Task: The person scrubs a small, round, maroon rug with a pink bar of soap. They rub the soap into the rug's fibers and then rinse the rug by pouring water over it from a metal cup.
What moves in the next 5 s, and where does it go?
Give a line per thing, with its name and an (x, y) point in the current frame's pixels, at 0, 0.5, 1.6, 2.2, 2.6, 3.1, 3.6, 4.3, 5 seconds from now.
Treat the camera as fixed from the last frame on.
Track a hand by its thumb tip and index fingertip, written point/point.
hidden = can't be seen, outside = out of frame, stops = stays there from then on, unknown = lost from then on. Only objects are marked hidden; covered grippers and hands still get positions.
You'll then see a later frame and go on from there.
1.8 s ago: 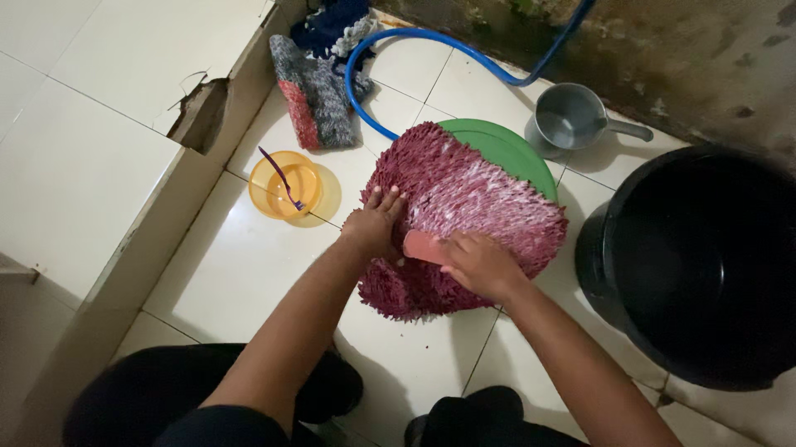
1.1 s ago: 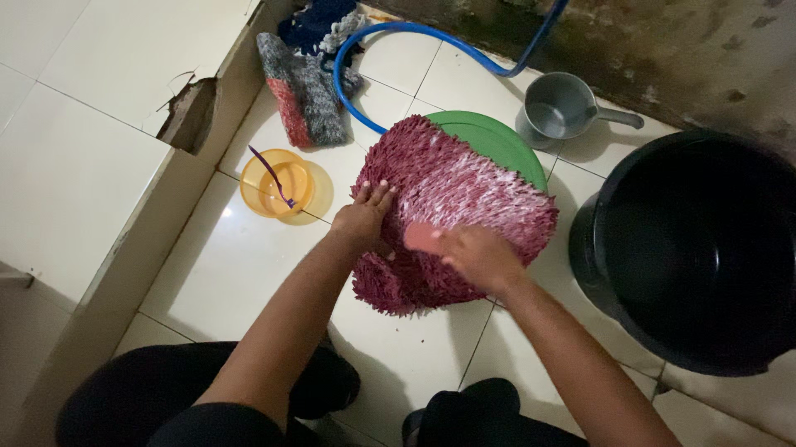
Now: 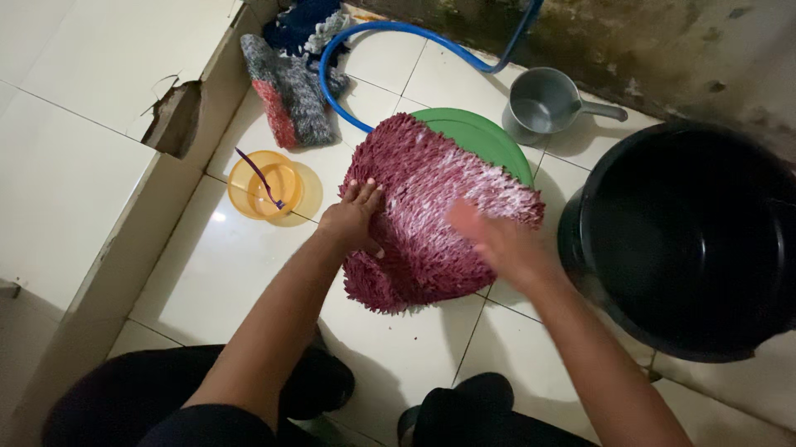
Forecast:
pink scrub brush: (470, 222) (526, 210) (452, 199) (430, 176) (399, 192) (430, 157) (445, 147) (403, 162) (385, 199)
left hand: (376, 262)/(378, 188) (377, 262)/(379, 187) (384, 262)/(372, 182) (392, 261)/(353, 186) stops
right hand: (478, 248)/(480, 216) (527, 239)/(532, 208) (465, 215)/(472, 204) (440, 196)/(441, 176) (419, 214)/(418, 188) (434, 184)/(441, 159) (447, 170)/(453, 136) (411, 174)/(428, 173) (392, 222)/(386, 189)

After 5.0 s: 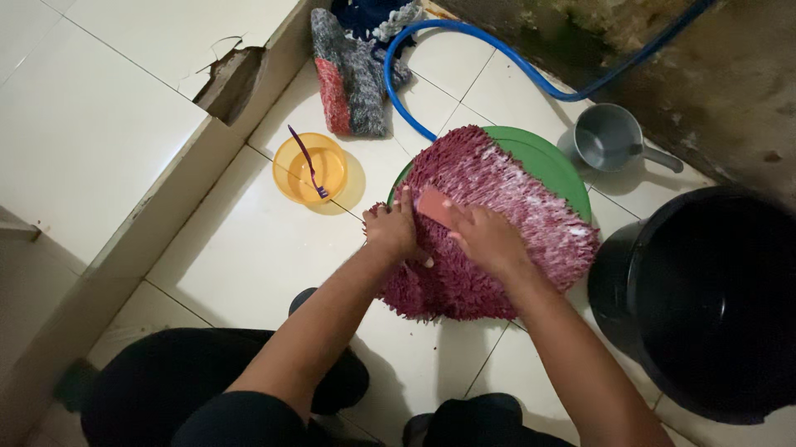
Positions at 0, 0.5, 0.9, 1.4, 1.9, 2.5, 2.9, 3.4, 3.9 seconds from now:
pink scrub brush: (438, 209) (447, 224) (504, 204) (536, 197) (512, 214) (527, 221) (464, 242) (466, 228) (542, 213)
left hand: (429, 270)/(401, 186) (428, 266)/(401, 182) (426, 266)/(403, 181) (422, 266)/(403, 182) (420, 266)/(407, 179) (430, 250)/(431, 188) (434, 256)/(435, 183) (427, 262)/(438, 182) (427, 263)/(439, 183)
right hand: (442, 233)/(440, 198) (466, 241)/(468, 220) (503, 232)/(513, 199) (529, 222)/(548, 192) (510, 241)/(521, 220) (525, 247)/(537, 226) (476, 266)/(484, 233) (473, 256)/(482, 233) (537, 238)/(557, 210)

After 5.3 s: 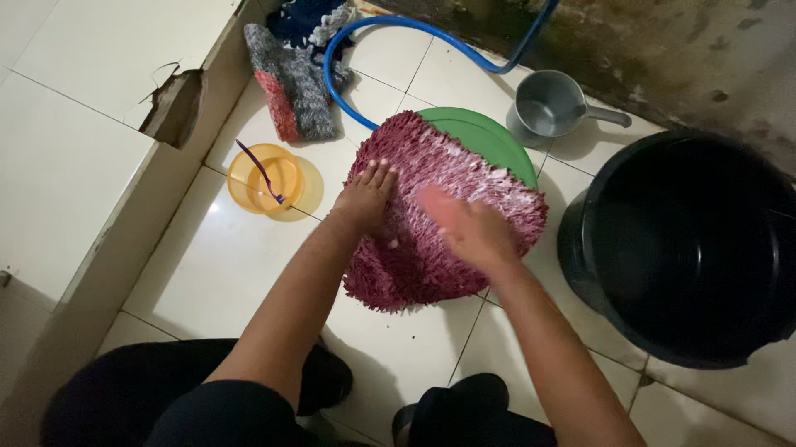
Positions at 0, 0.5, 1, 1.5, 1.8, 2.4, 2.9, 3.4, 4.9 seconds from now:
pink scrub brush: (440, 207) (506, 187) (525, 191) (441, 225) (519, 199) (509, 197) (485, 204) (429, 231) (513, 184)
right hand: (444, 233)/(463, 207) (494, 211)/(510, 190) (519, 215)/(537, 196) (450, 242)/(454, 218) (509, 219)/(529, 206) (497, 216)/(520, 196) (478, 230)/(494, 202) (437, 254)/(441, 224) (500, 202)/(522, 179)

